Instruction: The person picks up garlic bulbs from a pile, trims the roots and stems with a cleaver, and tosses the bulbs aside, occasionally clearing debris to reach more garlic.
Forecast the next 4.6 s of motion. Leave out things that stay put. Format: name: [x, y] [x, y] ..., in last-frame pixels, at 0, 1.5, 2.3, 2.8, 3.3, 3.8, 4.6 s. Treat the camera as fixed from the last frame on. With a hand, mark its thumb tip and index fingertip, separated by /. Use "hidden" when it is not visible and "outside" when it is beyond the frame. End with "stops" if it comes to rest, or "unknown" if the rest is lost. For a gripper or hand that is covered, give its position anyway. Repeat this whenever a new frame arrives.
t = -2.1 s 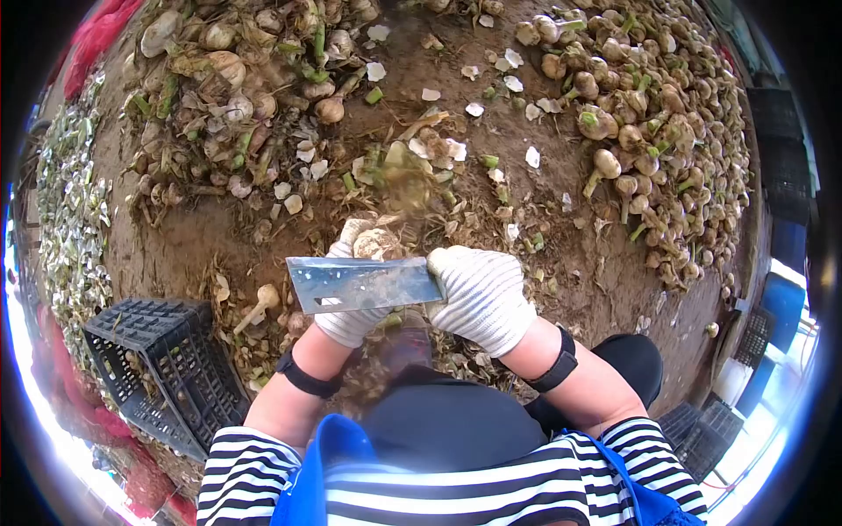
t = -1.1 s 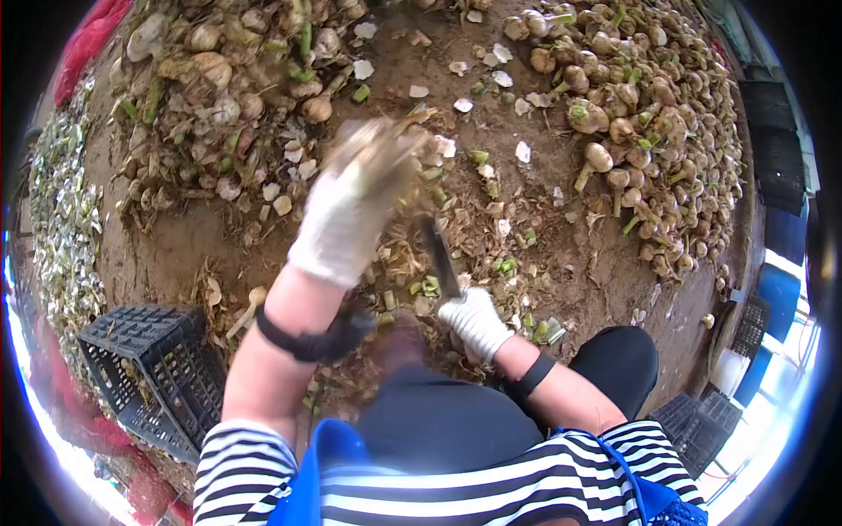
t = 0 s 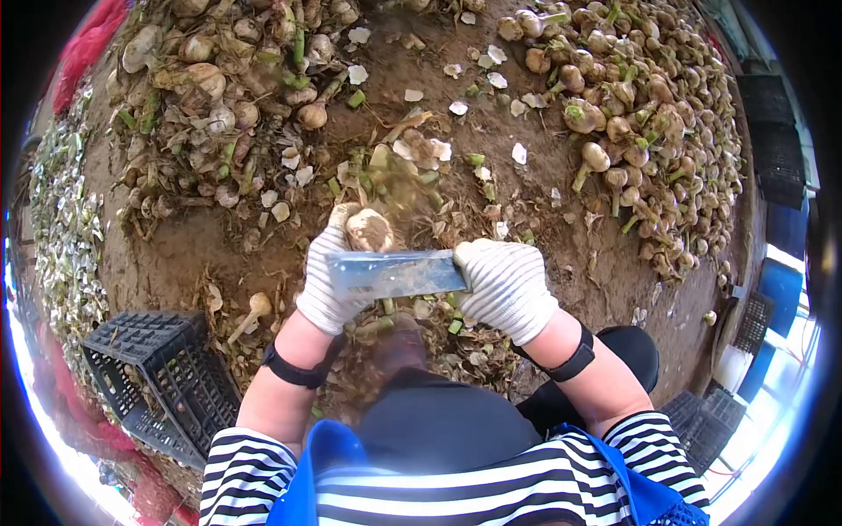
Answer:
steel cleaver: [399, 272] [456, 184] [478, 214] [399, 276] [384, 285] [465, 204] [448, 209]
garlic bulb: [370, 231] [354, 189] hidden hidden hidden hidden hidden
garlic bulb: hidden hidden [328, 291] [351, 237] [373, 260] [330, 229] [579, 75]
left hand: [389, 247]/[376, 209] [379, 185]/[370, 172] [341, 308]/[302, 278] [371, 270]/[344, 213] [377, 260]/[395, 248] [362, 263]/[330, 202] [320, 152]/[358, 88]
right hand: [463, 279]/[470, 268] [426, 248]/[426, 242] [457, 268]/[460, 268] [455, 288]/[460, 273] [435, 293]/[441, 275] [493, 241]/[491, 237] [448, 267]/[445, 269]

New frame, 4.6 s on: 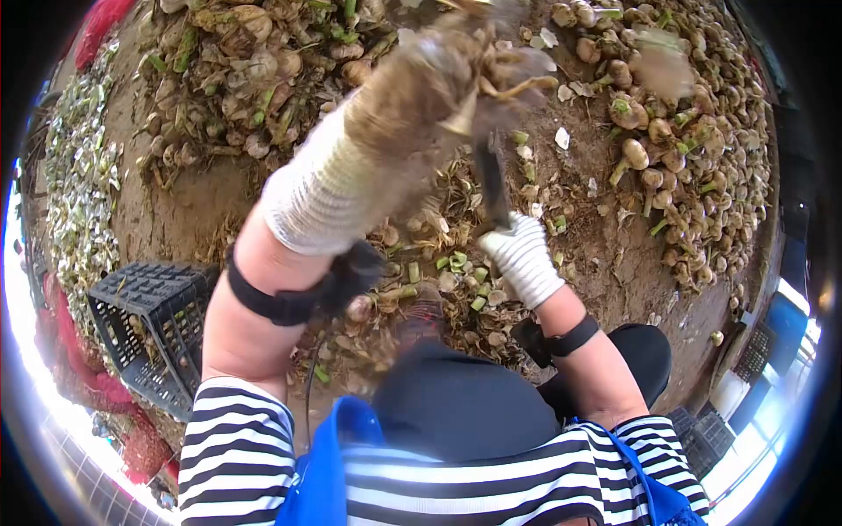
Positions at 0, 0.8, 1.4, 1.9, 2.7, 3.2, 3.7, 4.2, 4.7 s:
steel cleaver: [492, 181] [426, 244] [508, 199] [482, 180] [531, 186] [464, 213] [420, 255] [517, 191] [486, 171]
garlic bulb: hidden [392, 201] [412, 238] [365, 204] hidden hidden hidden hidden hidden
brownish garlic bulb: hidden hidden hidden hidden [327, 252] [383, 208] [421, 215] [419, 215] [393, 200]
left hand: [397, 86]/[432, 37] [410, 228]/[399, 178] [449, 258]/[414, 187] [377, 202]/[378, 176] [339, 236]/[300, 248] [367, 182]/[380, 184] [399, 182]/[431, 188] [453, 247]/[407, 174] [392, 189]/[400, 190]
right hand: [485, 240]/[481, 242] [486, 264]/[493, 250] [537, 237]/[541, 229] [480, 255]/[473, 249] [509, 242]/[511, 244] [497, 251]/[500, 242] [485, 268]/[494, 258] [551, 225]/[556, 215] [478, 249]/[471, 247]

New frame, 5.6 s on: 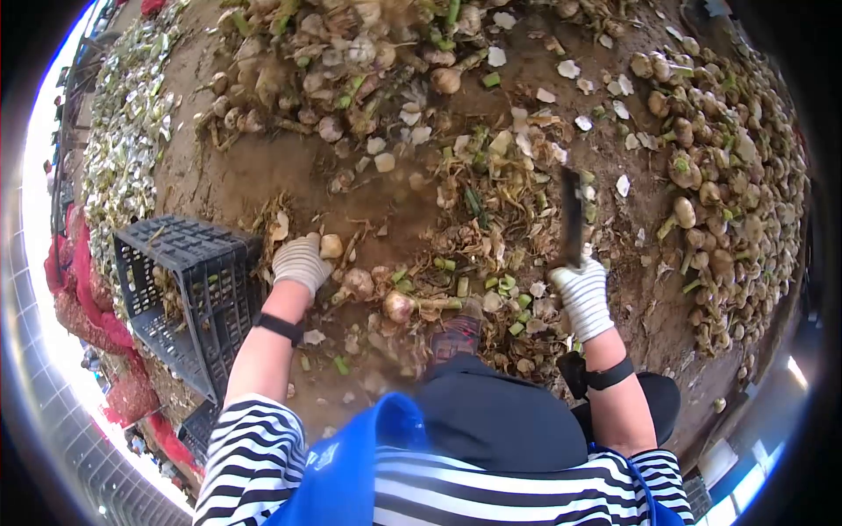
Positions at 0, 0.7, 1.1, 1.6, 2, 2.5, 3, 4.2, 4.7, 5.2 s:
steel cleaver: [571, 218] [470, 262] [554, 238] [502, 267] [598, 221] [564, 210] [561, 217] [566, 233] [549, 202] [553, 214]
small pale garlic bulb with stem: [330, 246] [473, 230] [471, 215] [463, 203] [381, 123] hidden hidden hidden hidden hidden
large garlic bulb: hidden hidden hidden hidden hidden hidden hidden [468, 222] [478, 213] [764, 128]
left hand: [326, 269]/[309, 244] [494, 256]/[496, 238] [497, 243]/[474, 174] [473, 214]/[471, 193] [406, 149]/[379, 110] [198, 222]/[206, 225] [291, 278]/[293, 238] [490, 260]/[495, 228] [473, 205]/[475, 221] [602, 171]/[574, 73]
right hand: [553, 270]/[550, 266] [526, 290]/[535, 279] [569, 276]/[570, 275] [511, 313]/[511, 316] [565, 274]/[568, 274] [547, 265]/[549, 263] [548, 269]/[545, 264] [578, 270]/[583, 265] [538, 270]/[532, 267] [541, 277]/[536, 271]

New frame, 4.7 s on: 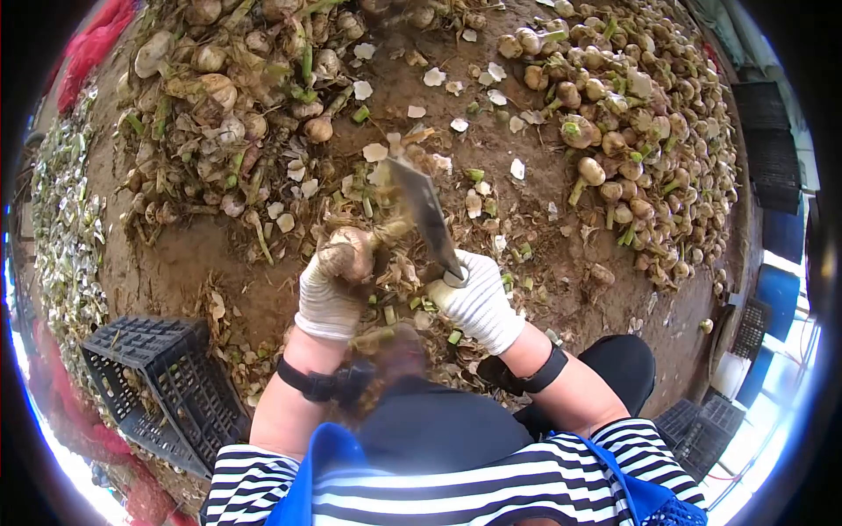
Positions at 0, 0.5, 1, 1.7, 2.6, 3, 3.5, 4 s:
steel cleaver: [426, 217] [440, 225] [451, 230] [404, 256] [456, 234] [422, 218] [484, 226] [504, 214]
large garlic bulb: [349, 254] [598, 55] hidden hidden hidden hidden hidden hidden
pinkish garlic bulb: [295, 339] [295, 339] [295, 339] [295, 298] [346, 259] [338, 260] [674, 103] hidden
garlic bulb with green stem: [339, 350] [339, 350] [339, 350] [339, 350] [339, 350] [339, 350] [339, 350] [371, 293]
left hand: [339, 249]/[352, 261] [421, 185]/[382, 99] [200, 256]/[193, 246] [316, 313]/[294, 280] [365, 283]/[339, 222] [325, 262]/[343, 234] [420, 242]/[442, 174] [376, 304]/[381, 282]
right hand: [434, 283]/[428, 282] [449, 286]/[444, 282] [456, 282]/[453, 277] [445, 284]/[442, 283] [485, 267]/[486, 260] [429, 288]/[424, 286] [472, 289]/[472, 285] [493, 269]/[495, 270]

